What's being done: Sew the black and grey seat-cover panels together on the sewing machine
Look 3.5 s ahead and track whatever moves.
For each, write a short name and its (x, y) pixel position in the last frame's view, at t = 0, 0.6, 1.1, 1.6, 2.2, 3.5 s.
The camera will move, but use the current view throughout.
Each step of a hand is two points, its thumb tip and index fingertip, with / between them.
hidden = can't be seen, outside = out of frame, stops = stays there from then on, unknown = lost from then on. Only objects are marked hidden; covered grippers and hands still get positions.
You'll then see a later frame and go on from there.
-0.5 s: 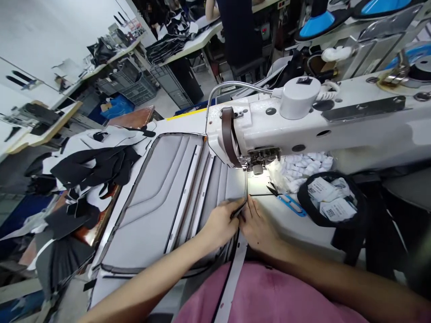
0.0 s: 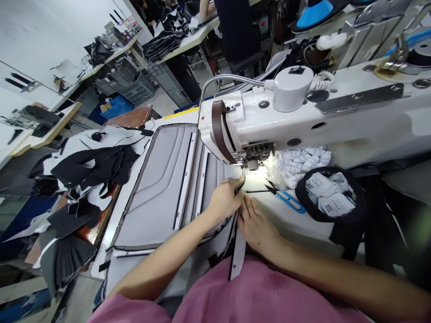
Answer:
grey quilted seat cover: (176, 193) (178, 182) (179, 171) (182, 168) (185, 165) (180, 148)
left hand: (238, 193)/(245, 179) (242, 193)/(244, 185) (235, 181)/(242, 175) (242, 181)/(234, 169) (226, 210)/(235, 188) (237, 175)/(239, 174)
right hand: (240, 222)/(235, 206) (240, 219)/(235, 205) (243, 203)/(238, 195) (243, 209)/(241, 203) (243, 207)/(240, 200) (244, 189)/(240, 192)

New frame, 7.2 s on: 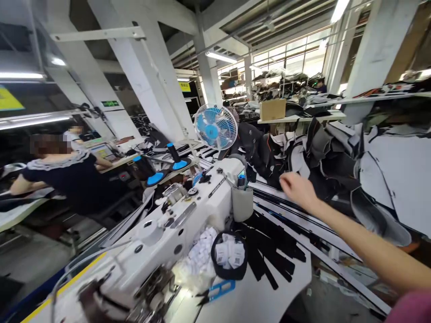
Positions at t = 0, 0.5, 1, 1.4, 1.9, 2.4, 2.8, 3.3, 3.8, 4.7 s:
long black panel with orange piping: hidden (309, 173) (206, 270) outside outside outside outside outside outside (57, 322)
right hand: (280, 182)/(280, 182) (308, 182)/(313, 188) unknown

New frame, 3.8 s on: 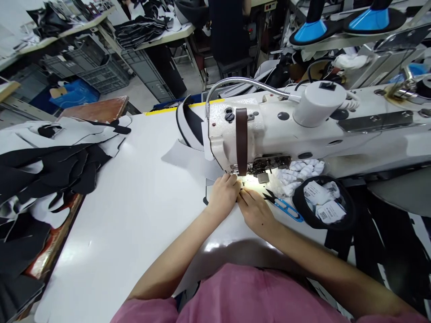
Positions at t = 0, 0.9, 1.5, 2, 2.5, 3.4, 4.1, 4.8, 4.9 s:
short grey-backed black fabric strip: (194, 161) (191, 153) (183, 159) (175, 163) (177, 186) (181, 183) (182, 183) (180, 180) (181, 179)
long black panel with orange piping: (193, 126) (197, 115) (195, 121) (194, 125) (191, 148) (193, 149) stops
small white fabric tag: hidden hidden hidden (297, 170) (244, 188) (238, 190) (238, 190) (231, 189) (232, 187)
left hand: (236, 186)/(237, 189) (226, 179)/(237, 177) unknown
right hand: (243, 201)/(235, 195) (241, 205)/(236, 199) (289, 164)/(290, 166) (297, 173)/(295, 172) (252, 194)/(247, 191) (241, 195)/(232, 188) (242, 191)/(242, 182) (237, 208)/(229, 197) (240, 210)/(230, 196)

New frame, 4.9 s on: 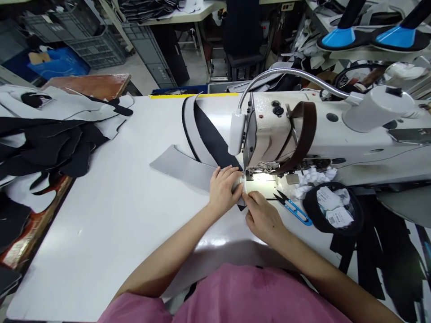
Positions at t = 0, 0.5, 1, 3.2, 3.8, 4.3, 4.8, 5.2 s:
short grey-backed black fabric strip: (191, 170) (200, 162) (197, 163) hidden (147, 161) (82, 177) outside (136, 187)
long black panel with orange piping: (209, 137) (207, 127) (205, 125) hidden (193, 134) (157, 156) (94, 193) (117, 175)
long black panel with orange piping: hidden hidden hidden outside hidden hidden (159, 237) (157, 249)
left hand: (241, 183)/(243, 175) (248, 175)/(246, 174) (251, 182)/(249, 173) unknown
right hand: (250, 207)/(241, 193) (257, 194)/(252, 195) (255, 195)/(251, 197) outside unknown

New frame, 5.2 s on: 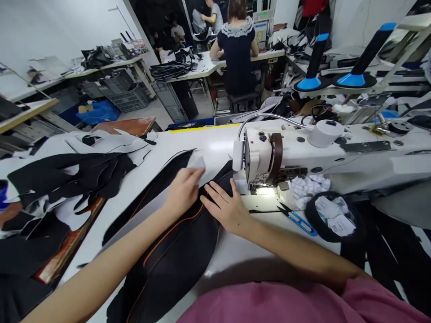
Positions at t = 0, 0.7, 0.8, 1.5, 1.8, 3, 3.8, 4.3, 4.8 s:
short grey-backed black fabric strip: (165, 197) (201, 201) (202, 202) (206, 204) (207, 206) (207, 197) (207, 175) (208, 175) (204, 172)
long black panel with orange piping: (145, 193) (168, 180) (168, 180) (168, 180) (168, 180) (168, 180) (173, 163) stops
long black panel with orange piping: (178, 251) (202, 266) (203, 265) (216, 257) (221, 259) (214, 256) (197, 221) (201, 222) (202, 222)
left hand: (196, 181)/(207, 169) (242, 206)/(249, 198) (241, 204)/(248, 196) (249, 200)/(254, 192) (250, 200)/(254, 192) (248, 196)/(251, 196) (246, 183)/(245, 187) (246, 183)/(247, 186) (244, 182)/(246, 176)
right hand: (216, 210)/(203, 199) (244, 236)/(230, 220) (245, 235)/(230, 219) (252, 228)/(237, 216) (255, 228)/(240, 216) (238, 244)/(225, 226) (225, 214)/(220, 201) (298, 188)/(295, 186) (300, 188)/(301, 188)

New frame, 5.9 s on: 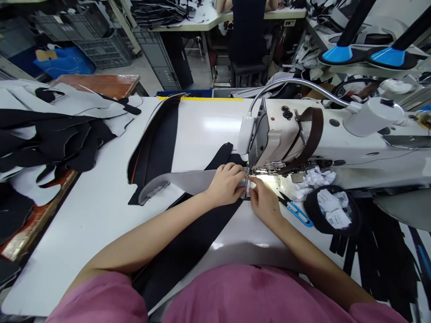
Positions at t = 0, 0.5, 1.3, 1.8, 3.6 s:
short grey-backed black fabric strip: (190, 181) (191, 184) (193, 182) (205, 187) (201, 166)
long black panel with orange piping: (189, 240) (189, 239) (194, 234) (213, 239) (209, 220)
small white fabric tag: (251, 185) (249, 182) (246, 178) hidden hidden
left hand: (243, 189)/(247, 178) (243, 188)/(247, 175) (243, 175)/(246, 169) (251, 175)/(249, 173) (251, 168)/(252, 163)
right hand: (252, 189)/(249, 179) (253, 188)/(252, 177) (246, 200)/(241, 189) (261, 196)/(253, 196) (250, 191)/(250, 180)

